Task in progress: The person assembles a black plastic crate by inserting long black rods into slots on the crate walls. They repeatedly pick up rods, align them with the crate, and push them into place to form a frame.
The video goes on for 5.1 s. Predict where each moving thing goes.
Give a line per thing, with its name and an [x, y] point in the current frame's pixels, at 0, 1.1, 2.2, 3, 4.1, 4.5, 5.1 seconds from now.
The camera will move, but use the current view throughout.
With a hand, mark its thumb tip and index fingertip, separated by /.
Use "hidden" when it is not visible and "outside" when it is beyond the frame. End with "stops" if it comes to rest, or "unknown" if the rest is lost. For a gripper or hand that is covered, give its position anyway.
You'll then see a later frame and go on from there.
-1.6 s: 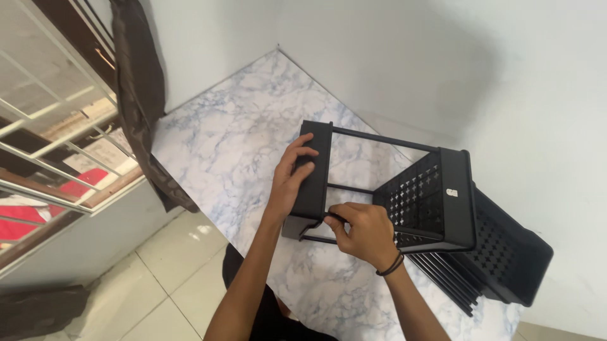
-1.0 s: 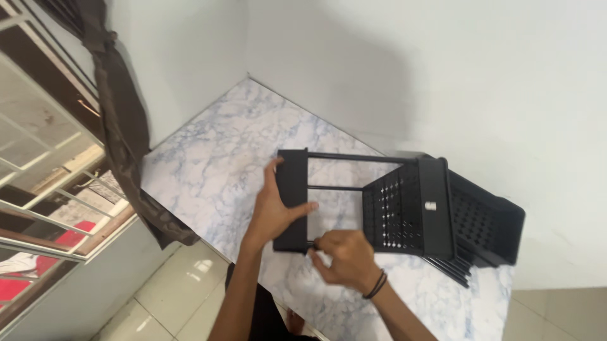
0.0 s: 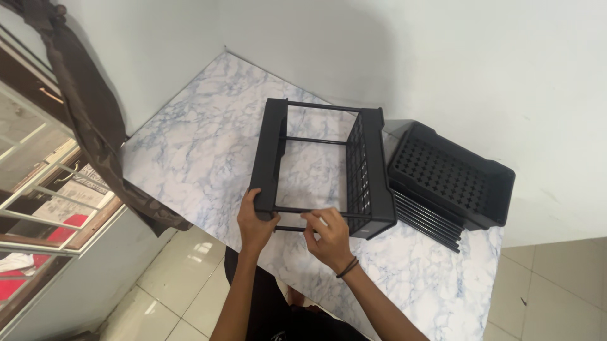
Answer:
black crate frame (two trays joined by rods): [321, 169] [323, 162] [323, 164] [322, 167] [272, 147] [268, 121] [271, 104]
long black rod: hidden hidden hidden hidden hidden [416, 219] [401, 239]
left hand: [276, 212]/[258, 187] [244, 169]/[245, 162] [262, 172]/[260, 166] [270, 177]/[266, 157] [304, 211]/[302, 182] [332, 160]/[320, 138] [334, 136]/[320, 116]
right hand: [308, 223]/[303, 214] [279, 217]/[283, 216] [279, 217]/[281, 210] [281, 210]/[286, 212] [333, 139]/[329, 127] [396, 187]/[396, 185] [378, 257]/[386, 241]

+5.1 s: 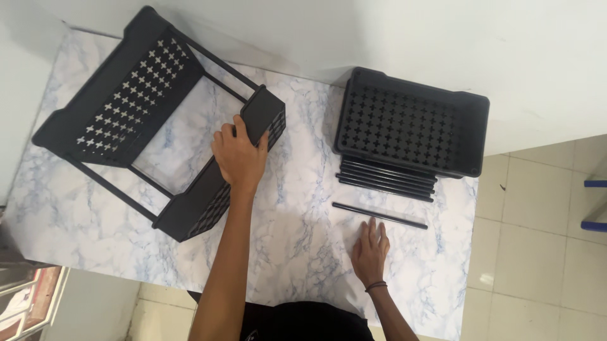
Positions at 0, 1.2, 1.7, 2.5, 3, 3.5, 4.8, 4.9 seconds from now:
black crate frame (two trays joined by rods): [161, 125] [163, 132] [162, 134] [167, 131] [167, 129] [168, 128] [166, 137] [165, 141]
long black rod: [379, 215] [354, 274] [377, 195] [374, 192] [375, 192] [375, 193] [343, 264] [339, 272]
left hand: [266, 134]/[237, 115] [193, 204]/[175, 191] [192, 203]/[174, 192] [192, 204]/[171, 193] [191, 203]/[173, 192] [191, 202]/[172, 193] stops
right hand: [360, 241]/[364, 223] [356, 282]/[361, 265] [378, 198]/[380, 192] [375, 198]/[375, 189] [376, 196]/[378, 187] [377, 196]/[377, 190] [329, 285]/[329, 276] [323, 277]/[323, 261]

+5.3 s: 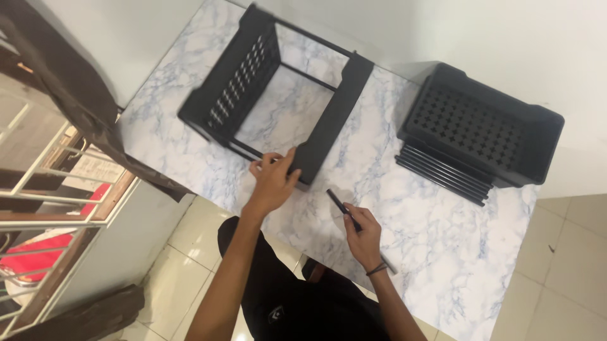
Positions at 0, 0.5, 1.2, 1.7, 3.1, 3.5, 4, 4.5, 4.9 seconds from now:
black crate frame (two trays joined by rods): [275, 98] [268, 114] [268, 119] [267, 122] [270, 119] stops
long black rod: [361, 231] [369, 217] [377, 212] [378, 215] [378, 212] [377, 210] [379, 210] [373, 215] [378, 208]
left hand: [298, 173]/[294, 150] [307, 150]/[305, 143] [310, 155]/[303, 161] [312, 154]/[305, 158] [314, 155]/[306, 161] [314, 155]/[306, 161] [313, 155]/[304, 162] [312, 157]/[303, 164] [313, 153]/[305, 160]
right hand: [347, 216]/[345, 205] [339, 208]/[342, 198] [344, 204]/[345, 201] [342, 205]/[344, 201] [331, 196]/[332, 191] [330, 190]/[330, 189] [330, 194]/[331, 194] [323, 201]/[327, 193] [329, 188]/[329, 198]

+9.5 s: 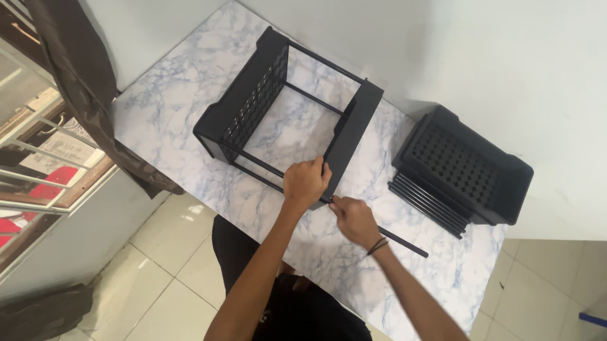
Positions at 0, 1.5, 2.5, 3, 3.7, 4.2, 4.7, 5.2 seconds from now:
black crate frame (two trays joined by rods): [287, 117] [294, 115] [291, 109] [291, 109] [292, 111] [294, 108] [295, 115] [312, 119]
left hand: [326, 164]/[317, 170] [328, 161]/[315, 167] [329, 156]/[319, 165] [331, 156]/[320, 165] [330, 156]/[318, 165] [328, 155]/[315, 167] [328, 157]/[316, 165] [339, 165]/[326, 173]
right hand: [330, 203]/[331, 200] [332, 198]/[336, 207] [351, 208]/[350, 209] [345, 211]/[352, 215] [335, 206]/[342, 198] [338, 200]/[337, 204] [336, 199]/[335, 208] [345, 210]/[344, 213]

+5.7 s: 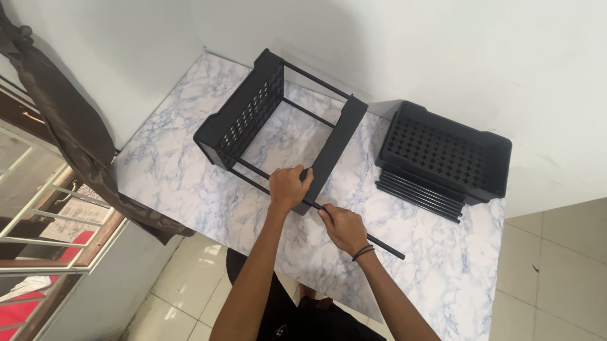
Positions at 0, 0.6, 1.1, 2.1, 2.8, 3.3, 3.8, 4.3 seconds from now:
black crate frame (two trays joined by rods): [280, 131] [278, 131] [284, 113] [283, 107] [282, 105] [283, 109] [254, 138] [249, 129]
long black rod: [357, 230] [358, 219] [360, 200] [366, 185] [366, 182] [361, 180] [333, 234] [325, 239]
left hand: [311, 169]/[301, 178] [309, 164]/[299, 172] [315, 148]/[306, 154] [314, 133]/[307, 143] [315, 132]/[307, 141] [312, 146]/[306, 144] [274, 183]/[269, 185] [270, 177]/[266, 178]
right hand: [320, 211]/[324, 213] [319, 199]/[321, 204] [322, 183]/[325, 176] [322, 170]/[325, 163] [324, 167]/[327, 163] [362, 193]/[364, 180] [351, 222]/[348, 211] [392, 221]/[398, 205]

